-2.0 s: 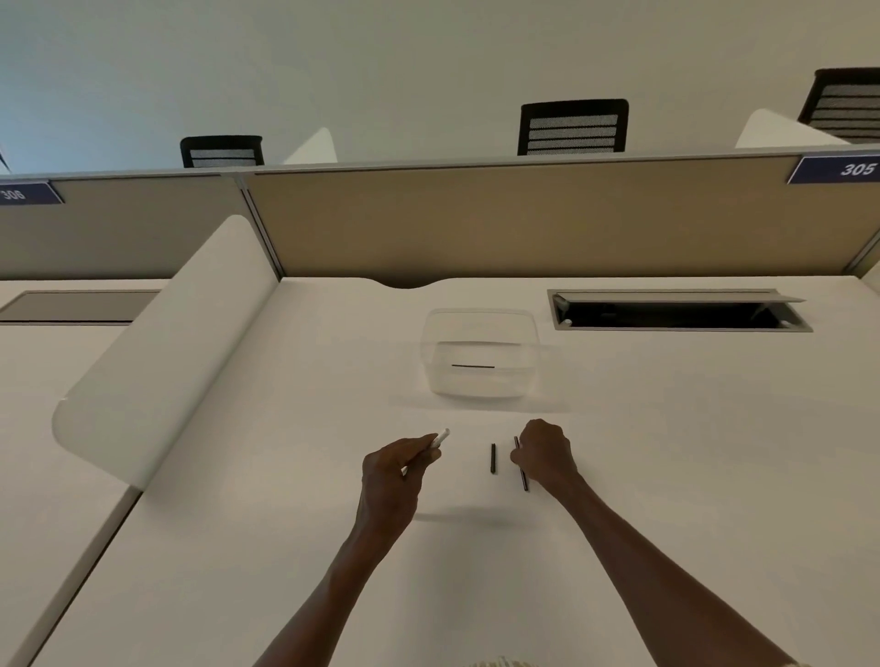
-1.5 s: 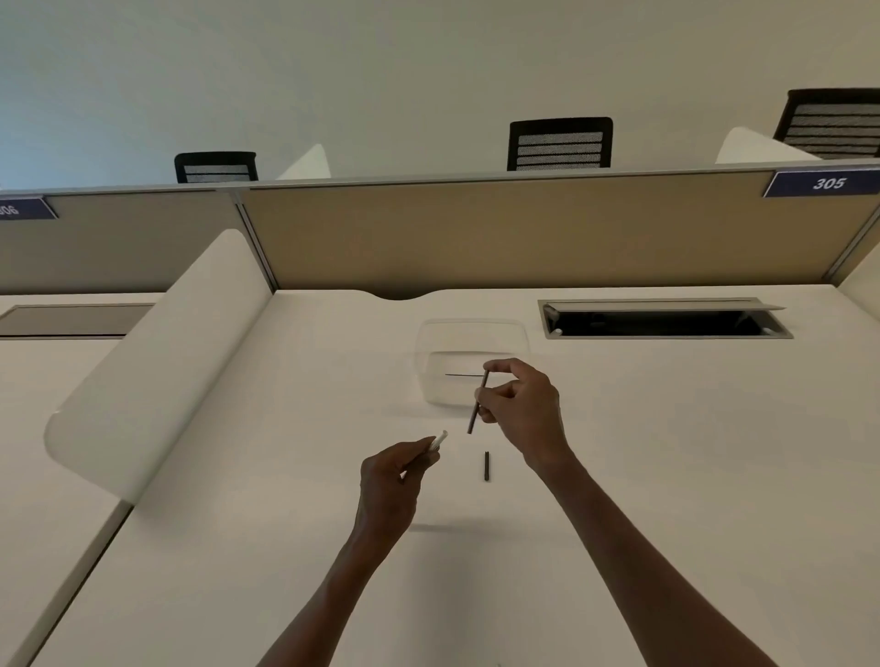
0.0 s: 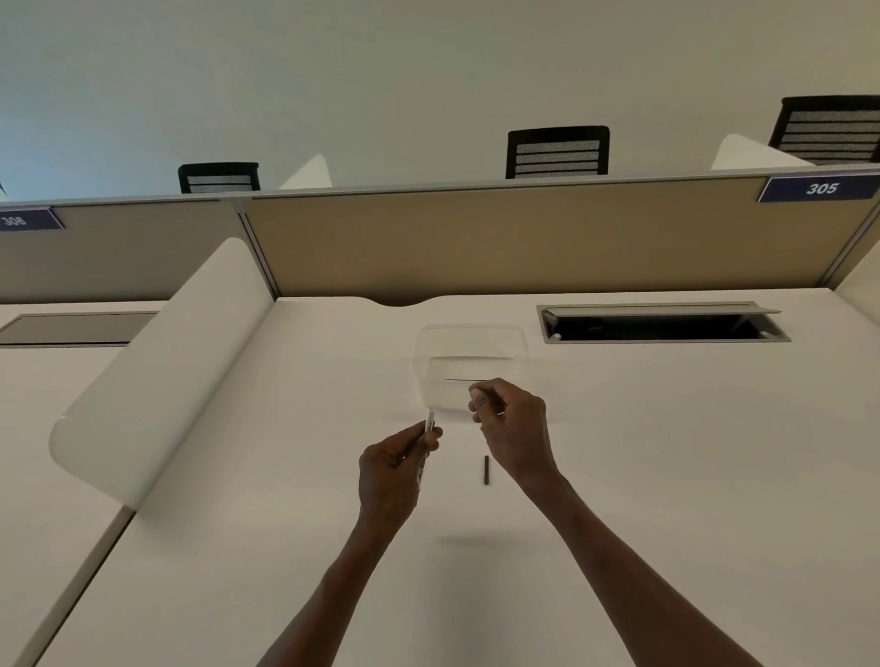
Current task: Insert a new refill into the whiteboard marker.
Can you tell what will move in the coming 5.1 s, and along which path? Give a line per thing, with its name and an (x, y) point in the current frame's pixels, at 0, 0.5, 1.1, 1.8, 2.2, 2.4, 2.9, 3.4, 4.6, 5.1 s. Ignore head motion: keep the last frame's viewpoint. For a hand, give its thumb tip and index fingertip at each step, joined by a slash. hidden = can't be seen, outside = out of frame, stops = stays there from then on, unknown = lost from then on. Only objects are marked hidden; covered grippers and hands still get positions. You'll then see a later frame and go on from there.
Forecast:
white whiteboard marker with black cap: (425, 448) (420, 450) (417, 457) (429, 453) (434, 448) (436, 446) (439, 449) (419, 448) (421, 416) (416, 414)
short black end plug: (487, 469) (486, 472) (485, 465) (480, 434) (464, 408) (463, 416) (473, 426) hidden hidden hidden
left hand: (432, 436)/(438, 432) (424, 435)/(432, 429) (424, 437)/(430, 432) (436, 440)/(442, 434) (440, 443)/(446, 430) (440, 444)/(447, 430) (452, 450)/(458, 435) (447, 446)/(457, 427) (437, 413)/(447, 422) (432, 417)/(442, 410)
right hand: (479, 391)/(472, 393) (489, 460)/(497, 467) (491, 472)/(497, 477) (489, 437)/(486, 439) (476, 409)/(474, 409) (474, 414)/(472, 414) (480, 424)/(467, 419) (477, 433)/(484, 446) (473, 421)/(473, 421) (475, 406)/(471, 443)

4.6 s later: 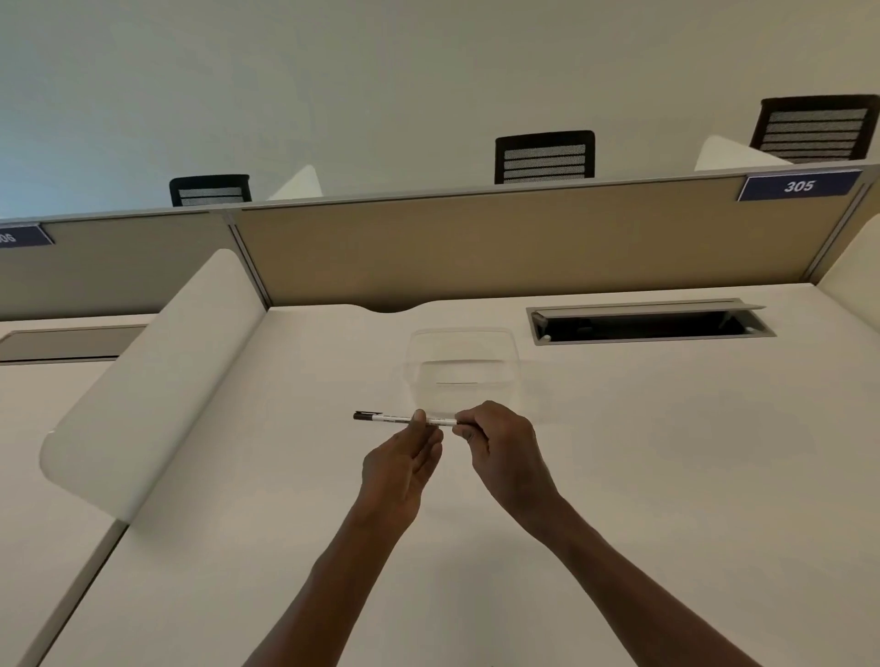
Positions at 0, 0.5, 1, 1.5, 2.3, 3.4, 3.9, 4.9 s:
white whiteboard marker with black cap: (410, 419) (405, 417) (399, 415) (390, 422) (381, 420) (383, 420) (382, 414) (385, 412)
left hand: (425, 416)/(436, 424) (421, 420)/(431, 413) (412, 416)/(421, 414) (407, 418)/(417, 418) (399, 420)/(408, 418) stops
right hand: (462, 423)/(462, 423) (463, 407)/(460, 444) (450, 426)/(459, 431) (444, 427)/(449, 437) (432, 436)/(450, 451) (432, 429)/(443, 457) (430, 432)/(447, 444) (427, 433)/(446, 447)

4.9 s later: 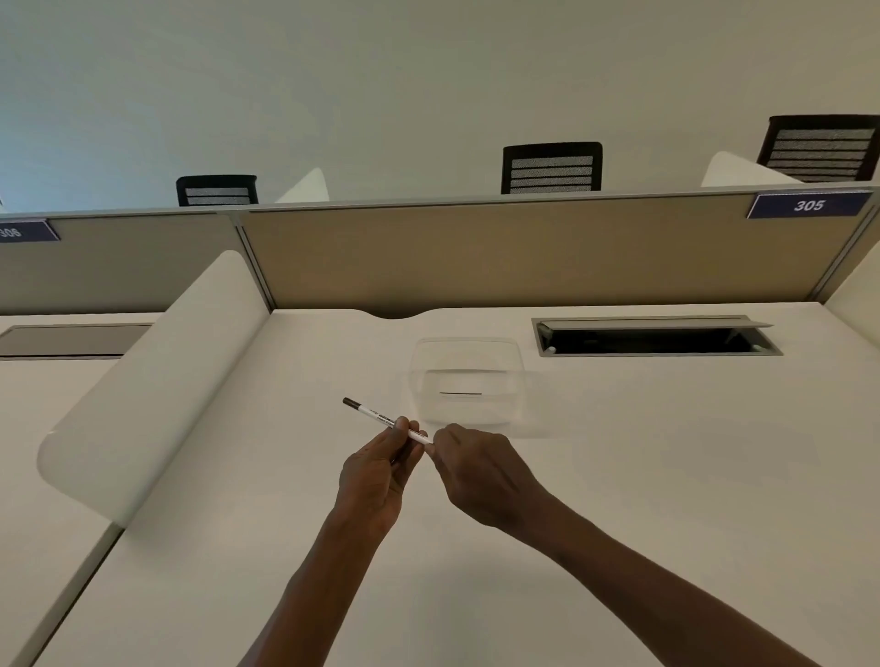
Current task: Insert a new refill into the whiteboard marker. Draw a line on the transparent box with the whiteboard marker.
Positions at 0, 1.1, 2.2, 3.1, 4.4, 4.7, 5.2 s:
white whiteboard marker with black cap: (390, 424) (388, 424) (396, 415) (408, 421) (509, 407) (508, 401) (501, 405)
left hand: (405, 425)/(414, 425) (403, 426)/(413, 425) (411, 419)/(423, 414) (415, 421)/(428, 420) (424, 492)/(390, 455) stops
right hand: (433, 446)/(452, 461) (441, 437)/(440, 455) (445, 437)/(444, 450) (433, 444)/(441, 409) (500, 352)/(486, 374) (508, 337)/(516, 387) (495, 354)/(512, 391)

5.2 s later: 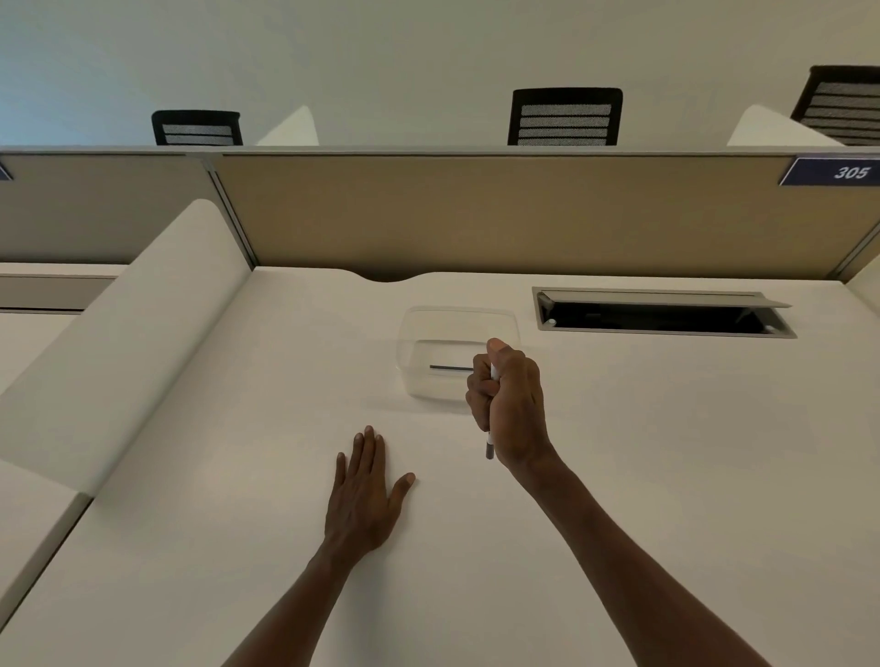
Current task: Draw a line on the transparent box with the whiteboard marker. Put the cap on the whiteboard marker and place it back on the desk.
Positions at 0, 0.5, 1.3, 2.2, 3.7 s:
white whiteboard marker with black cap: (492, 403) (488, 407) (484, 411) (472, 405) (451, 481)
short black end plug: hidden hidden hidden (507, 352) (457, 534)
left hand: (407, 474)/(373, 434) (407, 473)/(373, 434) (407, 473)/(373, 434) (421, 440)/(434, 444) (411, 451)/(405, 418)
right hand: (488, 343)/(506, 387) (487, 350)/(498, 385) (486, 352)/(495, 391) (493, 358)/(491, 366) (456, 502)/(463, 511)

